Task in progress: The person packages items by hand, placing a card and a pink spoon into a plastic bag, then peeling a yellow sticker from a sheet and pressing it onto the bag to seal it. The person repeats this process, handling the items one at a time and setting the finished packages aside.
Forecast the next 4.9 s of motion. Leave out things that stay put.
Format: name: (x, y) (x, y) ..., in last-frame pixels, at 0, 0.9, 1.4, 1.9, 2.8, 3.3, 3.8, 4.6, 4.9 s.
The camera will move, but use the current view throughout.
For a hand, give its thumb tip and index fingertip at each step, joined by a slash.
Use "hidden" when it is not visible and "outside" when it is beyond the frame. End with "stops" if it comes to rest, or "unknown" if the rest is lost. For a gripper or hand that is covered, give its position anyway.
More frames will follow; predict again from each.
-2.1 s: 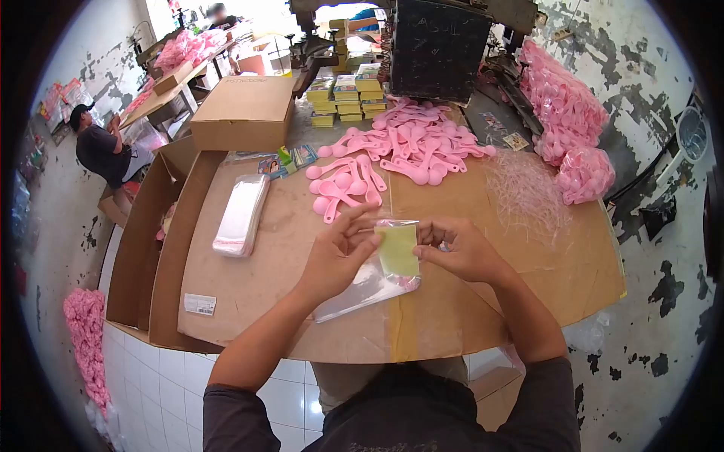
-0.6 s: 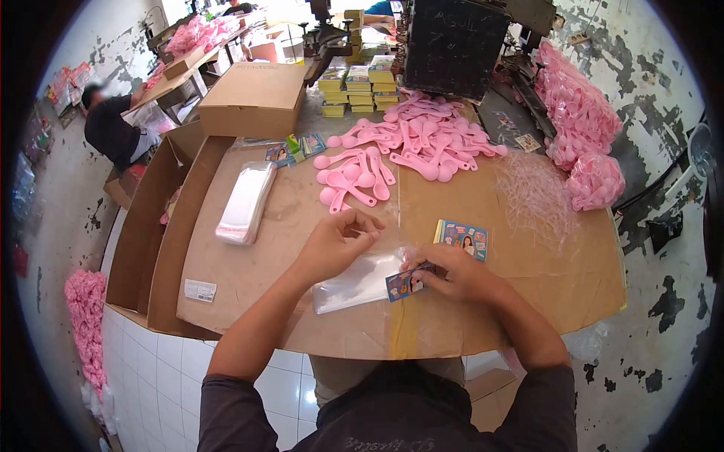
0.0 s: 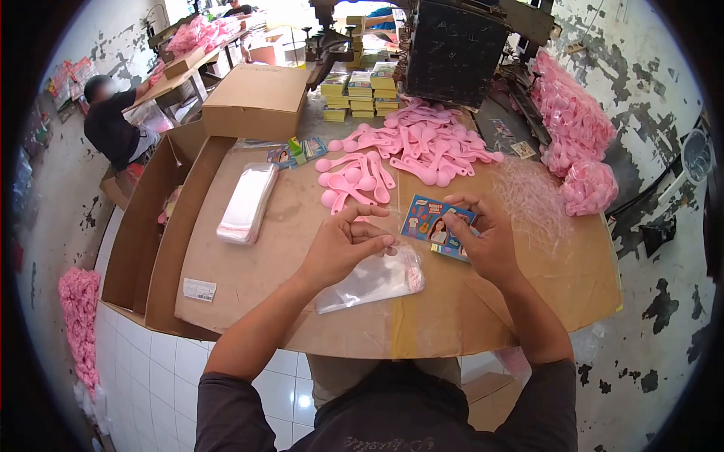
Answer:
blue picture card with yellow back: (437, 221) (430, 224) (405, 246) (387, 253) (384, 292) (382, 263) (379, 250) (384, 261) (387, 265)
clear plastic bag: (381, 258) (378, 257) (386, 262) (384, 263) (387, 289) (382, 263) (379, 253) (383, 264) (384, 267)
pink plastic spoon: hidden hidden hidden hidden hidden hidden (428, 211) (423, 215) (412, 226)
bunch of pink plastic spoons: (354, 181) (354, 181) (354, 181) (354, 181) (399, 169) (402, 174) stops
left hand: (388, 240)/(386, 215) (390, 241)/(392, 228) (397, 249)/(398, 224) (392, 242)/(388, 215) (399, 291)/(408, 274) (391, 250)/(396, 233) (387, 235)/(387, 217) (393, 246)/(398, 231) (394, 242)/(401, 233)
right hand: (446, 219)/(446, 199) (439, 218)/(437, 204) (418, 237)/(416, 220) (402, 235)/(398, 226) (390, 182)/(384, 162) (433, 201)/(432, 193) (454, 202)/(446, 199) (442, 194)/(449, 178) (430, 209)/(435, 195)

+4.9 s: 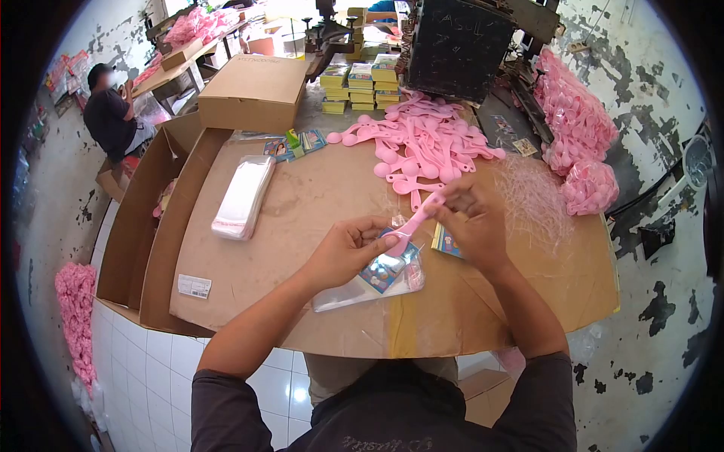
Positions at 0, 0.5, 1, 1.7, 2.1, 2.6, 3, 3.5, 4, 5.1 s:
blue picture card with yellow back: (387, 263) (389, 279) (405, 255) (405, 263) (394, 271) (399, 268) (401, 265) (407, 255) (412, 261) (398, 226)
clear plastic bag: (385, 266) (386, 272) (401, 248) (403, 253) (394, 261) (399, 258) (401, 259) (407, 255) (412, 261) (398, 231)
pink plastic spoon: (414, 224) (382, 279) hidden hidden hidden hidden hidden hidden hidden hidden
left hand: (395, 240)/(402, 230) (389, 248)/(404, 231) (393, 241)/(399, 213) (390, 234)/(400, 217) (386, 237)/(389, 216) (387, 235)/(395, 212) (383, 227)/(386, 201) (383, 222)/(392, 201) (389, 233)/(396, 225) (380, 238)/(384, 223)
right hand: (433, 206)/(439, 192) (419, 246)/(405, 242) (414, 226)/(420, 214) (412, 215)/(418, 204) (400, 234)/(405, 217) (487, 184)/(486, 183) (554, 197)/(555, 178) (419, 237)/(410, 218) (434, 229)/(426, 224) (436, 224)/(425, 199)

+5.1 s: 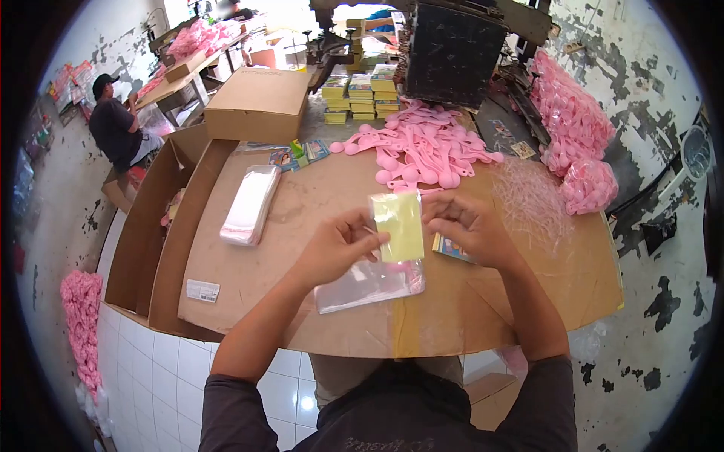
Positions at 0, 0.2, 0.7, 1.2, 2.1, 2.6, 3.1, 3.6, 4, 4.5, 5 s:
blue picture card with yellow back: (398, 228) (215, 134) hidden hidden hidden hidden hidden hidden hidden hidden hidden
clear plastic bag: (398, 233) (225, 132) hidden hidden hidden hidden hidden hidden hidden hidden hidden
blue picture card with yellow back: hidden (460, 243) (463, 241) (466, 233) (430, 219) (429, 216) (410, 249) (389, 244) (378, 252) (374, 248) (380, 257)
clear plastic bag: hidden (368, 281) (368, 281) (371, 274) (366, 255) (367, 259) (382, 262) (382, 251) (377, 253) (372, 251) (379, 259)
pink plastic spoon: hidden hidden hidden hidden hidden hidden hidden (415, 191) (416, 190) (425, 200) (427, 224)
left hand: (381, 240)/(385, 226) (224, 160)/(231, 144) (381, 263)/(375, 245) (378, 249)/(374, 244) (370, 221)/(374, 215) (383, 233)/(385, 221) (395, 248)/(397, 229) (389, 244)/(391, 221) (386, 238)/(391, 219) (383, 234)/(384, 216) (391, 241)/(397, 224)
right hand: (434, 225)/(422, 202) (457, 219)/(450, 198) (467, 242)/(466, 226) (473, 226)/(474, 221) (430, 213)/(429, 207) (432, 209)/(430, 197) (412, 241)/(404, 226) (416, 233)/(412, 227) (428, 197)/(426, 189) (438, 199)/(432, 193) (434, 213)/(433, 209)

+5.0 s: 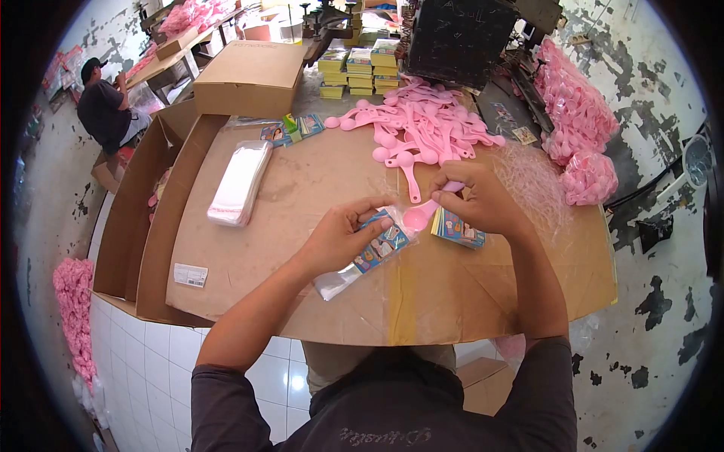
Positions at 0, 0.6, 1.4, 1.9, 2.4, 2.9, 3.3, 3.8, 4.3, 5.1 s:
blue picture card with yellow back: (378, 241) (389, 243) (392, 233) (415, 256) (407, 261) (410, 244) (411, 236) (413, 242) (414, 237) (317, 132)
clear plastic bag: (377, 243) (387, 245) (395, 226) (416, 245) (406, 250) (411, 236) (411, 234) (413, 242) (414, 241) (322, 135)
pink plastic spoon: (431, 207) (401, 230) hidden hidden hidden hidden hidden (413, 269) (417, 269) (350, 157)
left hand: (390, 224)/(396, 206) (398, 230)/(406, 210) (403, 226)/(415, 188) (411, 220)/(413, 193) (406, 236)/(411, 203) (400, 213)/(407, 203) (398, 210)/(405, 204) (394, 213)/(403, 207) (397, 216)/(405, 203) (294, 143)/(300, 135)
right hand: (437, 195)/(437, 192) (426, 204)/(387, 177) (447, 187)/(442, 176) (438, 195)/(440, 180) (458, 166)/(462, 166) (527, 173)/(527, 144) (425, 217)/(416, 204) (441, 212)/(428, 208) (434, 216)/(427, 199) (463, 194)/(458, 177)

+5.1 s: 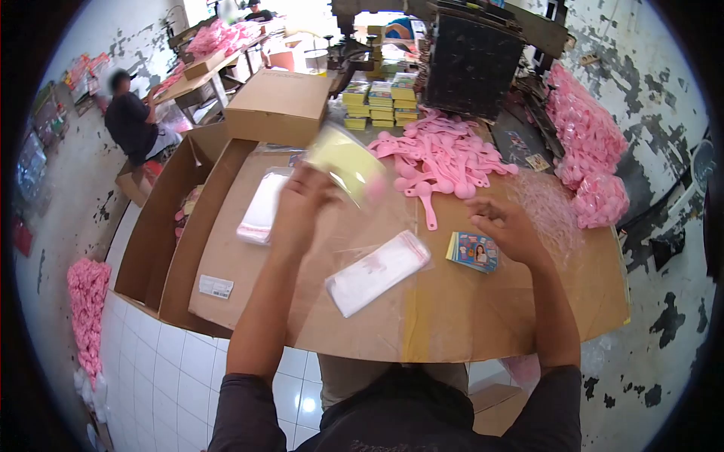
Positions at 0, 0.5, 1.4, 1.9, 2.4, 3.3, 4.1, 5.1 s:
blue picture card with yellow back: (475, 251) (475, 250) (477, 232) (450, 231) (424, 243) (391, 245) (404, 280) (406, 278)
clear plastic bag: (378, 272) (383, 272) (387, 261) (388, 263) (399, 261) (389, 249) (399, 275) (405, 268)
pink plastic spoon: hidden hidden (427, 200) (427, 200) (427, 200) (434, 209) (397, 285) (393, 298)
left hand: (322, 172)/(328, 164) (394, 256)/(392, 237) (401, 240)/(400, 232) (410, 250)/(413, 228) (413, 246)/(416, 220) (398, 226)/(401, 212) (411, 248)/(424, 237) (413, 253)/(412, 220)
right hand: (475, 221)/(470, 205) (484, 254)/(481, 236) (488, 231)/(486, 219) (459, 231)/(456, 213) (442, 233)/(439, 218) (454, 206)/(445, 199) (431, 248)/(425, 244) (421, 237)/(420, 220)

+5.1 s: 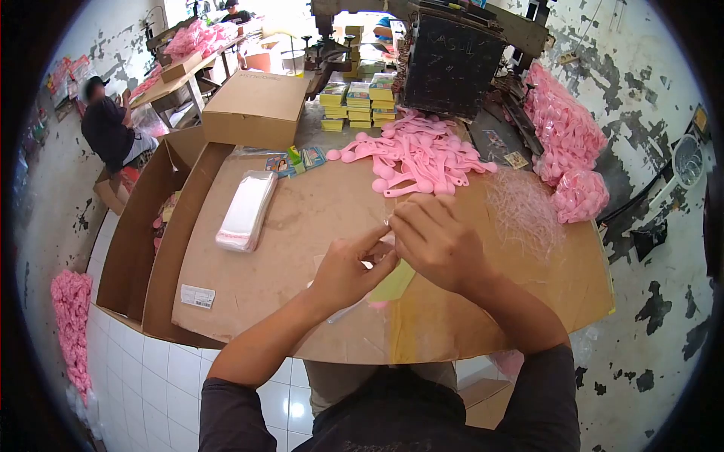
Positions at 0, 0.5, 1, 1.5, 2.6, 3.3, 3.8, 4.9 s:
blue picture card with yellow back: (391, 281) (397, 268) (399, 266) (406, 260) (401, 239) hidden hidden hidden
clear plastic bag: (390, 271) (397, 261) (399, 262) (406, 262) (401, 242) hidden hidden hidden
pink plastic spoon: (379, 302) (397, 289) (398, 289) (406, 285) (407, 270) hidden hidden hidden
blue picture card with yellow back: (454, 242) (454, 242) hidden hidden hidden (455, 242) (449, 237) (386, 263)
clear plastic bag: hidden hidden hidden hidden (361, 291) (366, 278) (368, 266) (380, 270)
left hand: (397, 255)/(394, 222) (393, 239)/(397, 217) (391, 236)/(390, 215) (391, 238)/(397, 229) (390, 244)/(392, 236) (374, 251)/(370, 233) (384, 242)/(378, 232) (393, 246)/(392, 221)
right hand: (404, 239)/(404, 222) (527, 193)/(523, 187) (422, 254)/(415, 225) (426, 236)/(417, 230) (427, 240)/(416, 222) (466, 239)/(465, 225) (463, 234)/(458, 225) (413, 252)/(407, 240)

